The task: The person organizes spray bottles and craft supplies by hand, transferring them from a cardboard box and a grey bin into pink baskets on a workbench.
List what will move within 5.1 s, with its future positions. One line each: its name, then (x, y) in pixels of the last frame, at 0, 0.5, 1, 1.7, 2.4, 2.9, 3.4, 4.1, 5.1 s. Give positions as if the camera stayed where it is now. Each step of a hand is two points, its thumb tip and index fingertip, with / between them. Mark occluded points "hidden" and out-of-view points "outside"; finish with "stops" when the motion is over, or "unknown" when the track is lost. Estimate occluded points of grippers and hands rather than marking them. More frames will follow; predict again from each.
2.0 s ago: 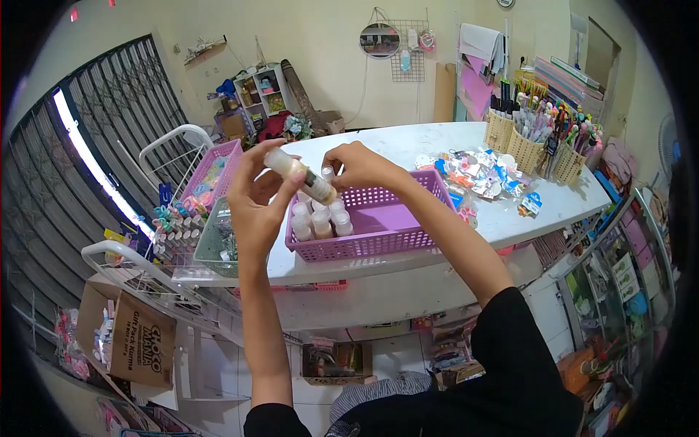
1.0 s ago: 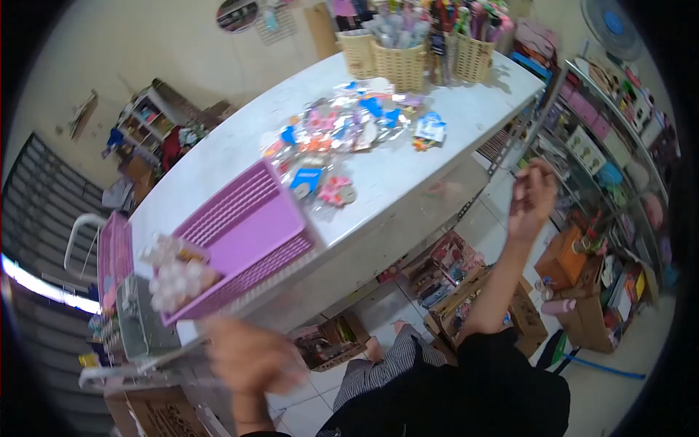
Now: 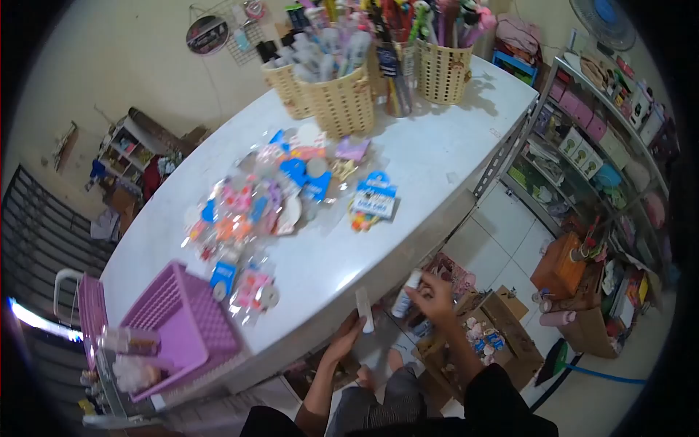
small bottle with gold label: (146, 372) (146, 372) (146, 372) (146, 372) (146, 372) (146, 372) (146, 371) (148, 358) (149, 351)
white spray bottle: (365, 310) outside (84, 401) (115, 327) (130, 328) stops
white spray bottle with printed label: (406, 295) (205, 435) (116, 350) (136, 322) (137, 324) (132, 320) stops
left hand: (363, 316)/(363, 311) outside (95, 408)/(73, 390) (128, 344)/(110, 317) (133, 336)/(122, 312) (125, 418)/(109, 404) (134, 385)/(117, 369) (137, 388)/(122, 371) (138, 397)/(115, 382)
right hand: (407, 291)/(413, 284) outside/(192, 423) (113, 353)/(104, 331) (128, 319)/(122, 299) (131, 321)/(118, 302) (150, 381)/(137, 359) (128, 379)/(126, 360) (128, 364)/(120, 347) (229, 420)/(220, 399)

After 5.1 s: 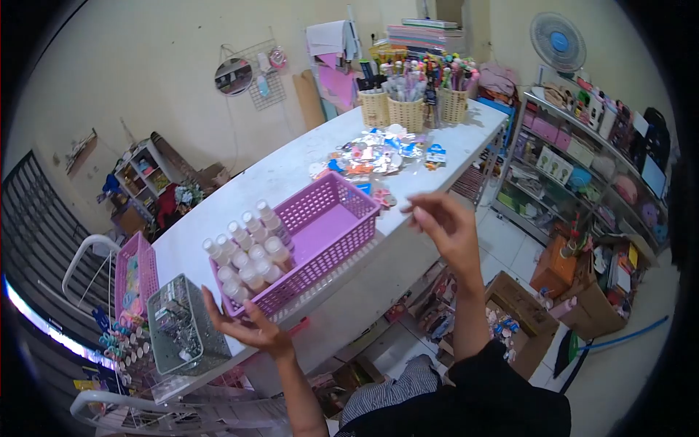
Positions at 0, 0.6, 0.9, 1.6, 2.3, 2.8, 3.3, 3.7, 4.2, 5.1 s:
long purple plastic basket: (297, 246) (297, 246) (297, 246) (297, 246) (297, 246) (292, 244) (292, 246) (271, 227) (209, 209) (176, 242)
left hand: (248, 302)/(207, 296) (388, 324)/(371, 317) (459, 323)/(453, 308) (436, 329)/(421, 320) (280, 354)/(243, 352) (254, 305)/(213, 299) (275, 295)/(222, 296) (268, 282)/(207, 284) (264, 237)/(192, 247) (231, 234)/(179, 261)
right hand: (419, 212)/(412, 199) (563, 304)/(562, 299) (589, 345)/(590, 342) (595, 305)/(593, 304) (435, 219)/(429, 214) (345, 192)/(346, 180) (359, 193)/(339, 176) (325, 162)/(307, 151) (229, 153)/(207, 154) (180, 202)/(161, 207)

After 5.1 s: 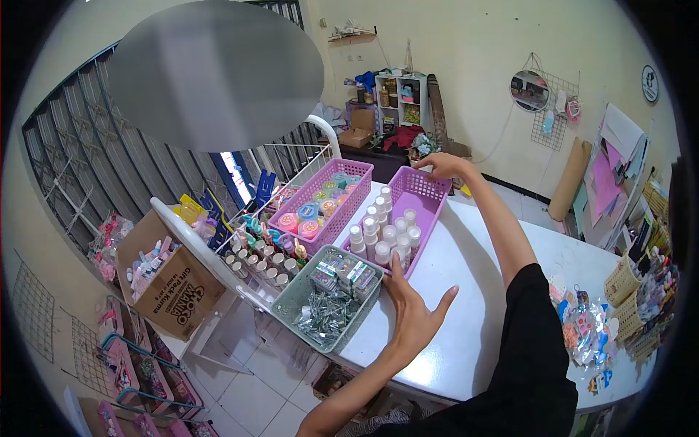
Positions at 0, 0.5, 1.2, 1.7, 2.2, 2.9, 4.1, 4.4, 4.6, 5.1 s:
long purple plastic basket: (400, 220) (384, 219) stops
left hand: (454, 290)/(392, 258) (421, 371)/(402, 358) (383, 385)/(375, 381) unknown
right hand: (431, 184)/(411, 168) (416, 181)/(396, 168) (425, 174)/(434, 158) unknown

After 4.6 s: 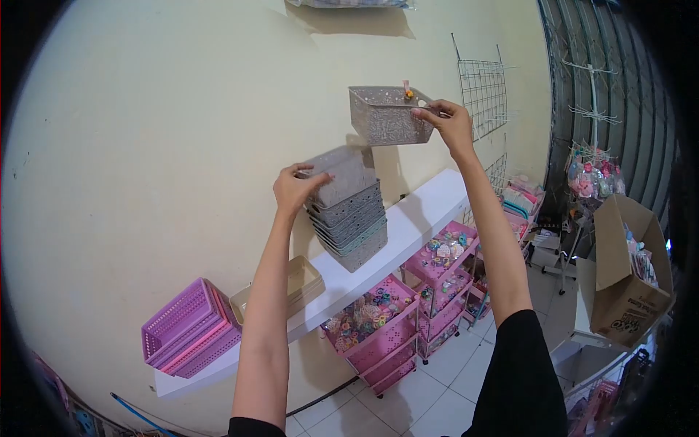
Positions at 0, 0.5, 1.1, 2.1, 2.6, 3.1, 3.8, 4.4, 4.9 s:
grey basket with small ornament: (391, 115) (334, 151) (335, 182) hidden hidden hidden hidden hidden hidden
empty grey patterned basket: (340, 175) (231, 199) outside hidden hidden hidden hidden hidden hidden
left hand: (329, 178)/(310, 171) (244, 241)/(201, 217) unknown
right hand: (413, 113)/(425, 111) (366, 146)/(373, 143) (376, 155)/(373, 139) unknown

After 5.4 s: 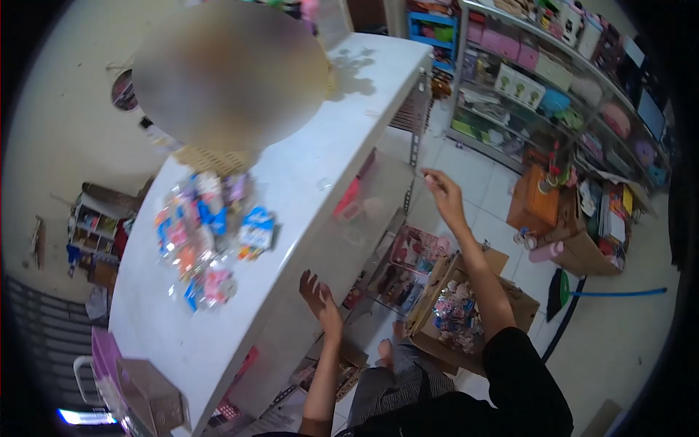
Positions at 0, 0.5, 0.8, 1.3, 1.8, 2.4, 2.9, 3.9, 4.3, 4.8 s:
bundle of clear and pastel plastic cases: hidden (357, 210) (351, 211) (340, 233) (342, 244) (360, 257) (307, 338) (159, 322) stops
clear wrapped plastic case: hidden hidden hidden hidden hidden hidden hidden (160, 306) (155, 307) (127, 413)
left hand: (328, 285)/(306, 273) (343, 218)/(329, 216) (347, 217)/(336, 214) (337, 229)/(330, 228) (331, 238)/(323, 237) (350, 249)/(336, 246) (312, 373)/(242, 348) (153, 422)/(140, 436) (172, 414)/(164, 421) (185, 428)/(139, 422)
right hand: (426, 179)/(422, 171) (369, 199)/(369, 192) (358, 207)/(358, 200) (346, 230)/(348, 223) (344, 238)/(343, 231) (369, 244)/(364, 236) (349, 363)/(304, 323) (165, 309)/(140, 280) (183, 311)/(133, 297) (138, 401)/(106, 402)

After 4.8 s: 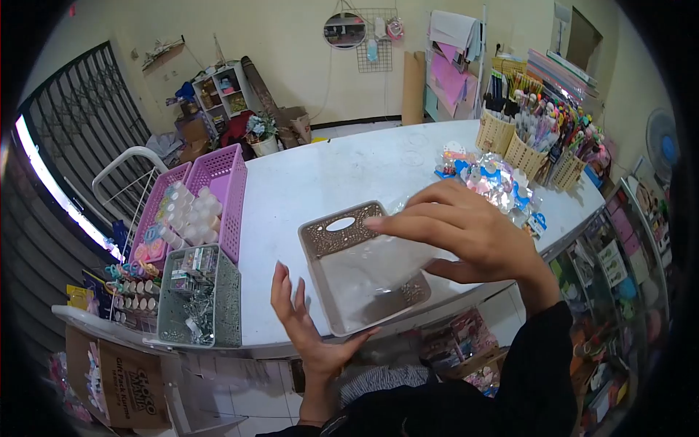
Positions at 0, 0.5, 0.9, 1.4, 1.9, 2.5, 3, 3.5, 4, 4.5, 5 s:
clear wrapped plastic case: (396, 258) (361, 302) (373, 314) stops
clear wrapped plastic case: (436, 264) (436, 264) (436, 264) (454, 250) (422, 247) (347, 284) (358, 287) (362, 306) (370, 303) stops
clear wrapped plastic case: (457, 235) (457, 235) (457, 235) (457, 235) (457, 235) (457, 235) (457, 235) (457, 235) (454, 248) (461, 241) (393, 251)
left hand: (381, 326)/(287, 281) (378, 327)/(318, 272) (383, 337)/(339, 287) (376, 328)/(359, 299) (369, 330)/(341, 296) (362, 327)/(320, 295) (362, 323)/(334, 290) (377, 331)/(341, 290) (384, 336)/(339, 278) (380, 337)/(335, 276) (379, 332)/(332, 274)
right hand: (431, 257)/(390, 218) (377, 296)/(368, 287) (430, 234)/(419, 210) (456, 263)/(452, 221) (434, 242)/(418, 224) (362, 276)/(357, 265) (376, 280)/(368, 267) (362, 300)/(380, 293) (464, 270)/(462, 242) (468, 247)/(461, 220) (406, 258)/(386, 221)

